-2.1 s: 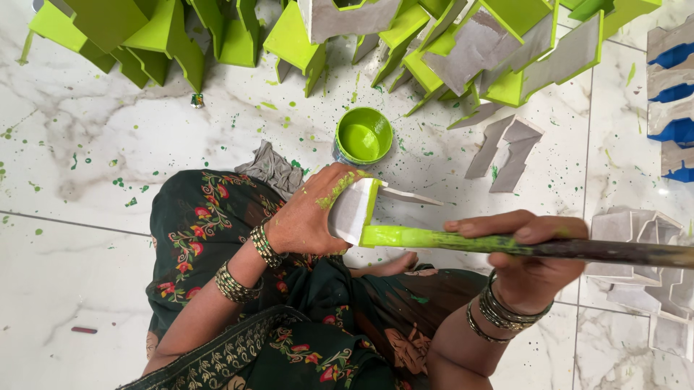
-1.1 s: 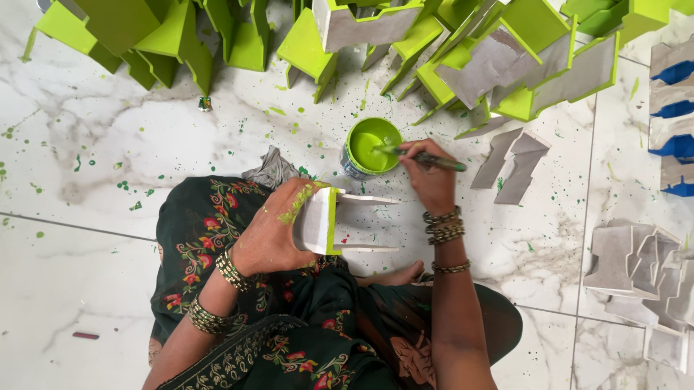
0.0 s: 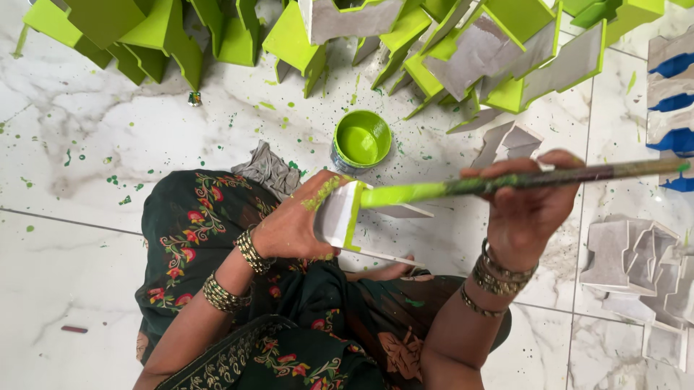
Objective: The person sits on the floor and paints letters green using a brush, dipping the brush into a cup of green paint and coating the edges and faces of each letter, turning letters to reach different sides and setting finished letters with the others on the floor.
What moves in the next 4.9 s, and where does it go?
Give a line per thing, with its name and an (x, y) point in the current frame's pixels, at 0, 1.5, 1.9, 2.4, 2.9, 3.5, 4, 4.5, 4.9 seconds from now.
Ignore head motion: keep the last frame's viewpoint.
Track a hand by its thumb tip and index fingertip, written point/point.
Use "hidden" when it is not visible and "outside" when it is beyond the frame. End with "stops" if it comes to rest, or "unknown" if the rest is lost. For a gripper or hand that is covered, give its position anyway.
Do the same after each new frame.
white U-shaped letter with green edges: (354, 217) (359, 231) (356, 230) (358, 229) (359, 219) (358, 208) (355, 194) stops
long paintbrush: (526, 181) (547, 217) (556, 224) (562, 226) (547, 255) (546, 272) (558, 228) (551, 209) (549, 215)
left hand: (335, 253)/(349, 183) (340, 266)/(357, 195) (339, 264)/(354, 194) (340, 264)/(356, 194) (344, 258)/(352, 181) (348, 247)/(349, 175) (360, 222)/(322, 163) (357, 217)/(314, 161) (360, 219)/(317, 161)
right hand: (507, 186)/(543, 161) (516, 219)/(562, 205) (528, 226)/(576, 214) (531, 230)/(579, 217) (506, 264)/(549, 242) (507, 275)/(557, 256) (551, 231)/(589, 217) (533, 206)/(570, 201) (524, 212)/(562, 202)

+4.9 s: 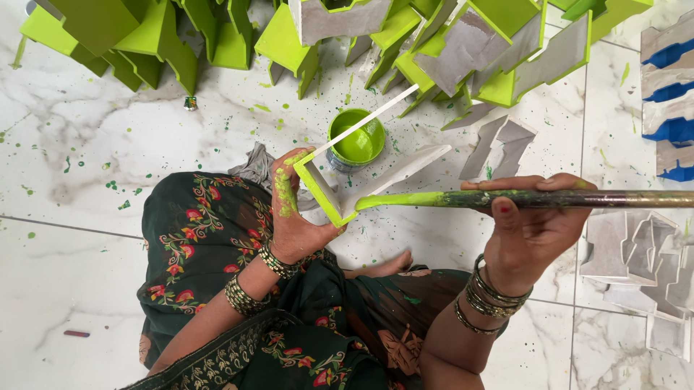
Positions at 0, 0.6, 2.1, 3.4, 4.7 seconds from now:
white U-shaped letter with green edges: (342, 184) (342, 182) (340, 181) (266, 147) (310, 168)
long paintbrush: (531, 199) (539, 214) (541, 258) (393, 138) (525, 197)
left hand: (350, 212)/(304, 155) (349, 211)/(305, 153) (349, 207)/(310, 152) (290, 180)/(232, 138) (319, 193)/(271, 141)
right hand: (507, 198)/(544, 187) (524, 215)/(565, 201) (479, 250)/(527, 239) (377, 142)/(384, 131) (494, 198)/(528, 187)

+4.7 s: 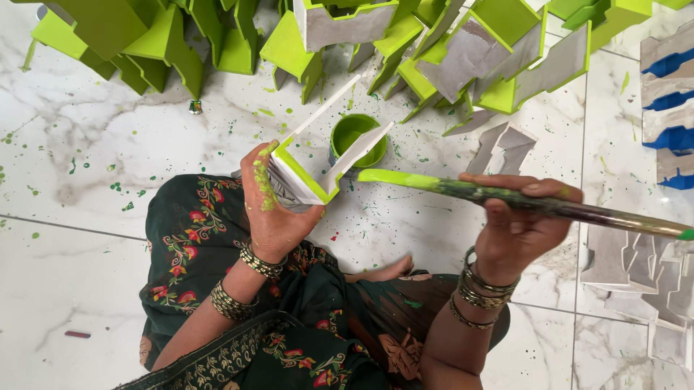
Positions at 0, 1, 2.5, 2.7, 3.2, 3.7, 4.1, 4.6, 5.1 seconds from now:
white U-shaped letter with green edges: (314, 171) (316, 169) (318, 174) (318, 174) (318, 174) (320, 181) (326, 184) (316, 182) (306, 175)
long paintbrush: (526, 202) (496, 206) (498, 226) (492, 219) (499, 232) (538, 202) (538, 194) (540, 193) (512, 165)
left hand: (323, 196)/(276, 145) (321, 199)/(278, 143) (321, 202)/(280, 145) (320, 204)/(279, 147) (321, 201)/(280, 145) (325, 208)/(284, 151) (331, 211)/(292, 156) (323, 209)/(283, 153) (311, 201)/(268, 148)
right hand: (495, 202)/(529, 192) (455, 195)/(493, 188) (454, 215)/(487, 210) (449, 207)/(483, 203) (447, 218)/(478, 211) (500, 182)/(538, 187) (507, 186)/(538, 185) (511, 180)/(542, 185) (483, 157)/(506, 156)

